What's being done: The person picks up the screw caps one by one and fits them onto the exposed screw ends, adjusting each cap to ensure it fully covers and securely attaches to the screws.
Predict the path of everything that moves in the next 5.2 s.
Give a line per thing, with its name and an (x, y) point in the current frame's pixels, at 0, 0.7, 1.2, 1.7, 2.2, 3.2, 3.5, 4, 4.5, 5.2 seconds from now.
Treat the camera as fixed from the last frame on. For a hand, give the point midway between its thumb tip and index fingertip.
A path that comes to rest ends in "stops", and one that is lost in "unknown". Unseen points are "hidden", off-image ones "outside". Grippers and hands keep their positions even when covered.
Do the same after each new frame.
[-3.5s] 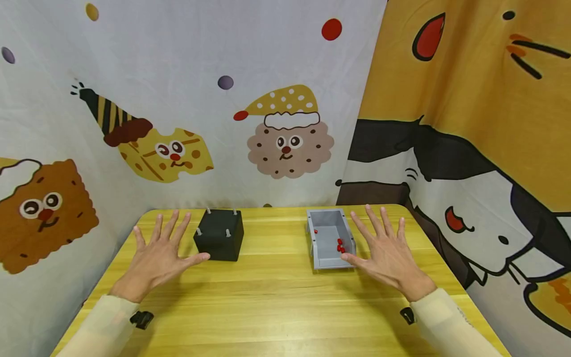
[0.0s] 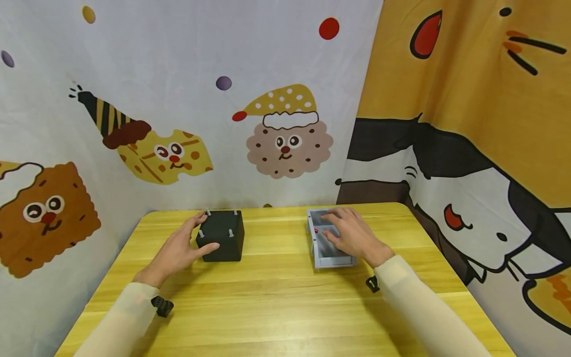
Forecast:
small red screw cap: (317, 230) (317, 230) (317, 230) hidden hidden hidden hidden (318, 222) (318, 217) (317, 209)
right hand: (324, 227) (325, 229) (321, 230) (318, 230) (318, 230) (318, 231) (318, 231) (318, 230) (319, 225) (316, 214)

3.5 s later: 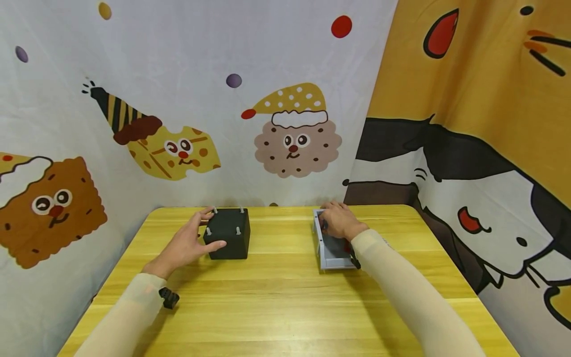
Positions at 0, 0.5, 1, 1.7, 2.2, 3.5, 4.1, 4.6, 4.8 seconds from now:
small red screw cap: hidden (325, 223) (325, 217) (325, 210) (311, 207) (274, 205) (260, 206) (252, 205) (248, 205)
right hand: (324, 231) (325, 230) (326, 226) (322, 215) (306, 208) (274, 206) (258, 208) (251, 206) (248, 207)

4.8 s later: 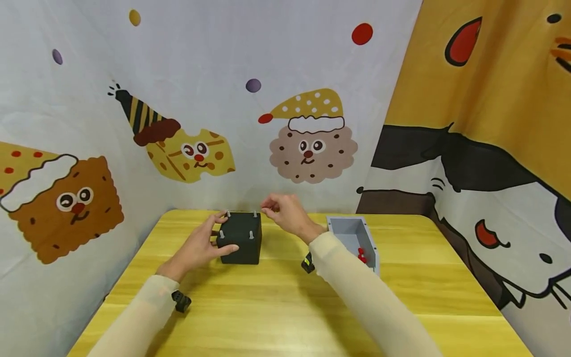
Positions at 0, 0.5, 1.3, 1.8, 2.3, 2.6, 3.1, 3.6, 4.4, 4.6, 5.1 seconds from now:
right hand: (262, 210) (254, 207) (251, 208) (252, 212) (253, 213) (253, 213) (253, 216) (255, 217) (267, 225) (271, 228) (283, 233)

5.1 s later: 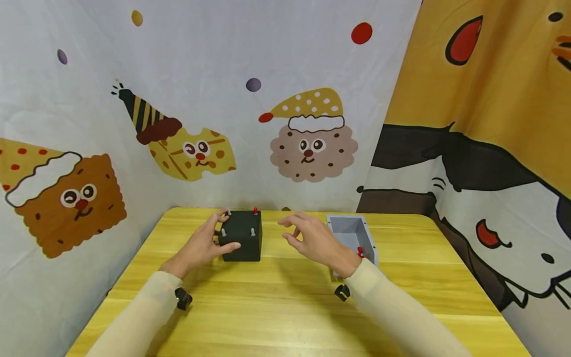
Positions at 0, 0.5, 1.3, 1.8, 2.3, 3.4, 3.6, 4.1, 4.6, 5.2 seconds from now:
right hand: (282, 231) (308, 234) (332, 234) (345, 233) (353, 238) (361, 258) (362, 259) (362, 258) (357, 250) (352, 246)

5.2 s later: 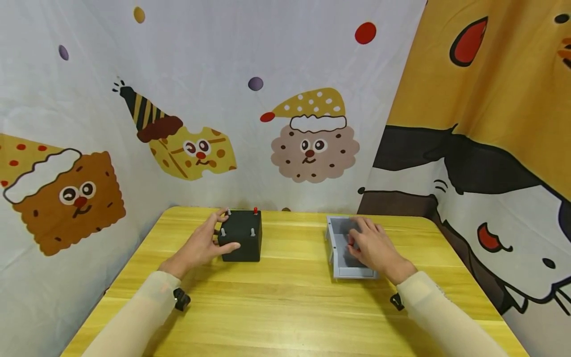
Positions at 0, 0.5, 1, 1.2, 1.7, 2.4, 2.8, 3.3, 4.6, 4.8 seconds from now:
small red screw cap: (351, 244) (349, 244) (343, 240) (341, 238) (337, 236) (320, 233) (312, 232) (304, 231) (276, 232) (271, 231)
right hand: (352, 248) (351, 247) (344, 241) (342, 241) (337, 238) (320, 235) (312, 233) (303, 231) (274, 232) (269, 232)

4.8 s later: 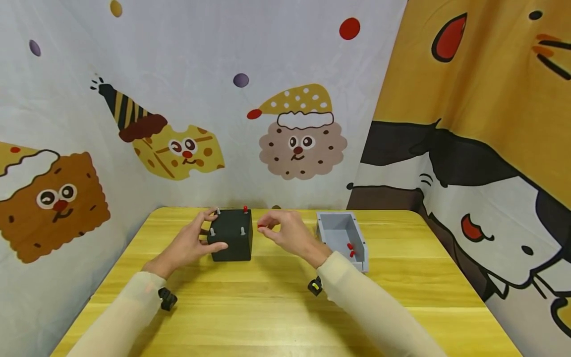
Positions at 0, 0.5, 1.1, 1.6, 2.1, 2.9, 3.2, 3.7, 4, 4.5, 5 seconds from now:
small red screw cap: (260, 229) (249, 226) (242, 227) stops
right hand: (259, 230) (247, 226) (240, 228) (240, 229) (241, 232) (245, 234) (248, 236) (265, 235) (279, 234) (300, 233) (323, 227)

